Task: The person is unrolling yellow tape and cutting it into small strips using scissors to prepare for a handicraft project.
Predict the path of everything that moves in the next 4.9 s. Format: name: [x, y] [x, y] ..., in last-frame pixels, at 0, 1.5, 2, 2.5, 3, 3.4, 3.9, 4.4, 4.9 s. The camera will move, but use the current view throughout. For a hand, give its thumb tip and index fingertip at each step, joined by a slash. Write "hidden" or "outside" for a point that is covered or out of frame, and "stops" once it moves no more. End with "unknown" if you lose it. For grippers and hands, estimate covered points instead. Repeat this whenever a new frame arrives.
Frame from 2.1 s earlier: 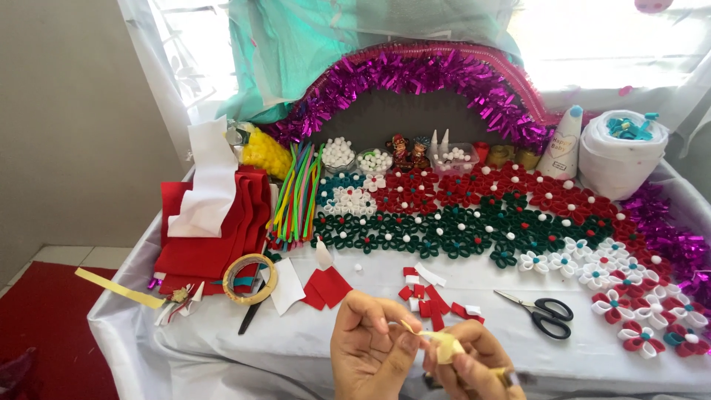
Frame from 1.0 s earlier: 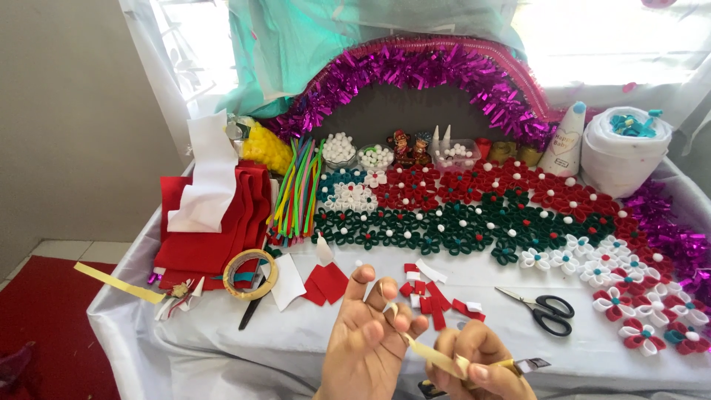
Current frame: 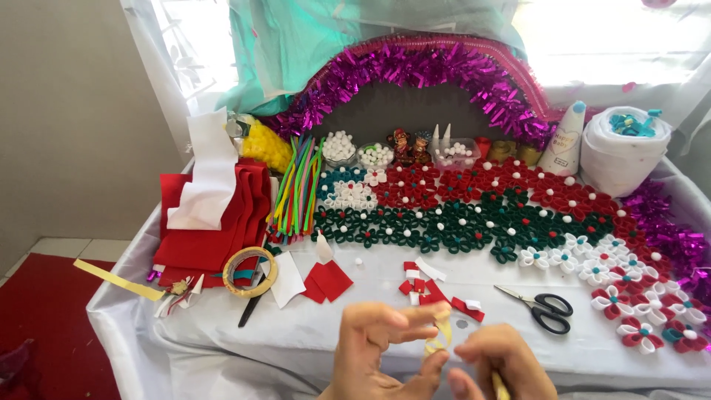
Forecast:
yellow masking tape strip: [441, 333] [409, 301] [411, 242] [415, 220] [401, 239] [391, 241] [391, 240] [391, 240] [407, 220]
black-handled scissors: [537, 307] [537, 307] [534, 293] [479, 179] [433, 193] [432, 200] [433, 206] [436, 208] [440, 196]
slim gold craft knife: [499, 386] [577, 302] [566, 288] stops
left hand: [443, 358]/[400, 323] [419, 276]/[383, 226] [419, 227]/[419, 221] [418, 222]/[417, 220] [415, 231]/[415, 232] [412, 230]/[413, 229] [412, 230]/[412, 233] [412, 228]/[412, 231] [408, 221]/[408, 221]
right hand: [453, 366]/[461, 354] [588, 320]/[581, 299] [549, 328]/[557, 316] [494, 239]/[511, 220] [444, 268]/[469, 250] [445, 263]/[470, 260] [447, 267]/[474, 264] [450, 268]/[476, 263] [447, 267]/[481, 257]

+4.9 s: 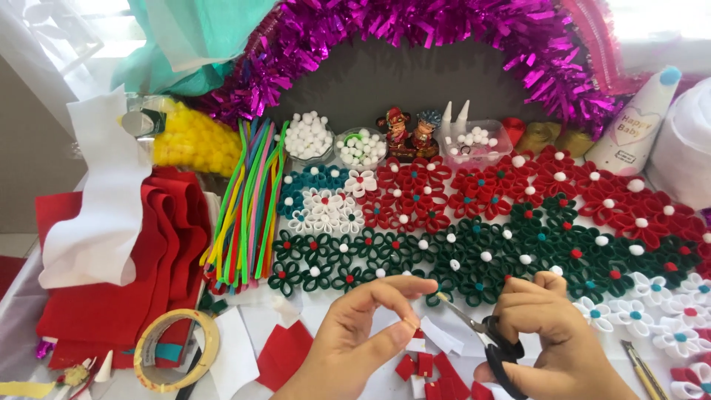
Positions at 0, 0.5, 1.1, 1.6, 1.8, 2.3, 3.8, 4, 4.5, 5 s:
yellow masking tape strip: [409, 322] [393, 330] [389, 341] [410, 302] [395, 315] [384, 322] [380, 333] [376, 333] [410, 376] [414, 369]
black-handled scissors: [487, 336] [489, 336] [480, 359] [478, 349] [479, 338] [472, 339] [478, 332] [477, 328] [488, 321] [489, 326]
left hand: [410, 325]/[410, 325] [409, 335]/[409, 318] [400, 373]/[405, 333] [415, 308]/[414, 304] [412, 306]/[415, 306] [414, 305]/[418, 306] [415, 311]/[414, 310] [413, 314]/[411, 317] [421, 362]/[416, 356] [421, 360]/[413, 354]
right hand: [472, 373]/[528, 355] [475, 376]/[527, 355] [490, 383]/[514, 390] [490, 381]/[516, 360] [491, 373]/[517, 349] [473, 370]/[519, 351] [470, 356]/[525, 348] [472, 343]/[522, 343] [468, 351]/[525, 348] [472, 362]/[524, 353]

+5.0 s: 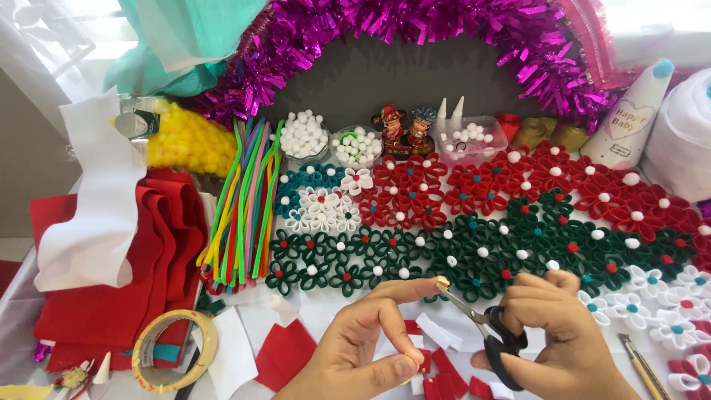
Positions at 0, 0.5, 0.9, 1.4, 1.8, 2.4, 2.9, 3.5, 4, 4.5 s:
yellow masking tape strip: [411, 371] [395, 376] [395, 321] [415, 311] [415, 308] [417, 308] [417, 307] [416, 311] [421, 365] [417, 361]
black-handled scissors: [488, 326] [491, 351] [477, 336] [478, 335] [477, 335] [476, 333] [476, 334] [495, 318] [487, 314] [489, 328]
left hand: [418, 362]/[410, 356] [407, 352]/[405, 353] [416, 312]/[414, 315] [415, 311]/[416, 312] [414, 305]/[417, 305] [415, 306]/[417, 308] [417, 309]/[416, 310] [418, 309]/[418, 314] [426, 348]/[422, 351] [421, 353]/[417, 354]
right hand: [471, 362]/[523, 352] [521, 375]/[501, 374] [474, 367]/[522, 350] [473, 367]/[524, 350] [481, 362]/[528, 347] [480, 353]/[527, 347] [484, 352]/[526, 350] [485, 351]/[544, 339] [474, 347]/[533, 340] [498, 355]/[512, 364]

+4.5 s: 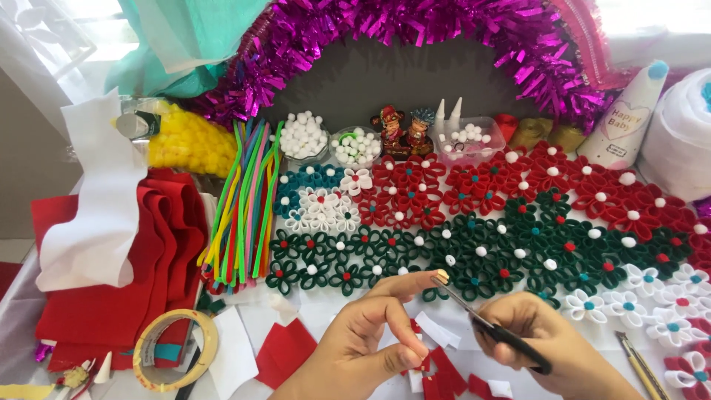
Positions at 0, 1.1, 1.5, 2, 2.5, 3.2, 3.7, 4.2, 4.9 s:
yellow masking tape strip: [418, 358] [421, 326] [432, 331] [412, 342] [385, 320] [386, 322] [385, 321] [424, 347] [420, 348]
black-handled scissors: [489, 327] [511, 350] [505, 351] [526, 324] [467, 332] [466, 334] [475, 326] [478, 319] [481, 336]
left hand: [421, 350]/[417, 351] [437, 323]/[449, 312] [447, 334]/[453, 319] [446, 336]/[445, 332] [412, 308]/[407, 311] [417, 313]/[412, 313] [414, 312]/[407, 317] [429, 353]/[417, 347] [425, 353]/[417, 350]
right hand: [498, 352]/[511, 362] [456, 335]/[511, 323] [447, 335]/[465, 334] [466, 343]/[502, 281] [449, 365]/[500, 341] [447, 364]/[502, 348] [454, 358]/[512, 346] [455, 347]/[513, 340] [466, 367]/[497, 368]

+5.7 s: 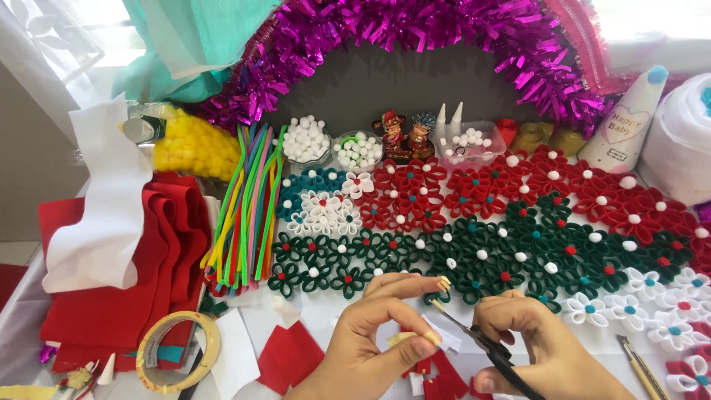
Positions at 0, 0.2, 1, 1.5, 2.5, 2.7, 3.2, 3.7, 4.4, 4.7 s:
yellow masking tape strip: [409, 338] [407, 340] [402, 341] [415, 332] [390, 316] [389, 316] [389, 321] [389, 321] [398, 335] [397, 341]
black-handled scissors: [484, 344] [483, 343] [484, 343] [479, 347] [477, 339] [476, 332] [477, 330] [473, 329] [472, 316] [473, 318]
left hand: [436, 341]/[432, 336] [434, 345]/[432, 341] [429, 343]/[425, 339] [416, 333]/[414, 333] [422, 307]/[420, 309] [422, 307]/[420, 309] [423, 307]/[421, 307] [424, 307]/[420, 310] [428, 329]/[415, 333] [430, 334]/[421, 338]
right hand: [472, 379]/[511, 351] [467, 376]/[505, 361] [494, 366]/[495, 376] [493, 369]/[492, 383] [463, 382]/[513, 345] [463, 365]/[514, 341] [458, 358]/[512, 344] [456, 361]/[512, 343] [453, 345]/[508, 336] [456, 345]/[513, 334]

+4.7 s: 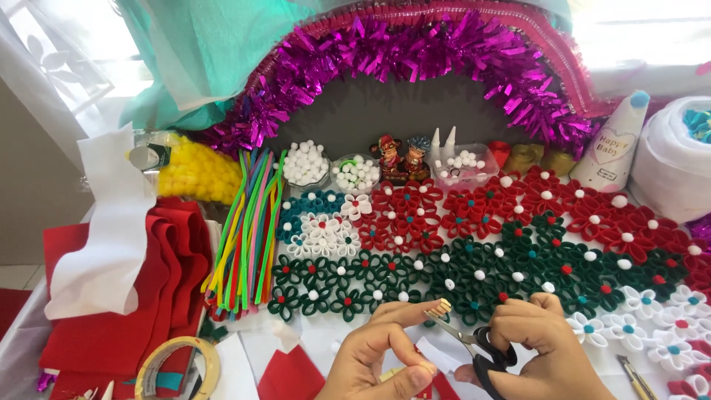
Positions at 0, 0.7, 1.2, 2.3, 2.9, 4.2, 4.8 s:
yellow masking tape strip: [398, 372] [416, 362] [390, 340] [420, 360] [384, 338] [387, 369] [391, 372]
black-handled scissors: [474, 344] [481, 372] [490, 345] [515, 351] [466, 351] stops
left hand: [430, 365]/[422, 368] [424, 357]/[418, 361] [421, 323]/[424, 321] [453, 353]/[453, 347] [409, 326]/[407, 323] [423, 360]/[410, 360] [421, 371]/[411, 369]
right hand: [458, 373]/[515, 362] outside/[483, 381] [464, 370]/[500, 347] [467, 357]/[511, 334] [442, 387]/[495, 366] [447, 374]/[502, 368] [448, 383]/[504, 370]

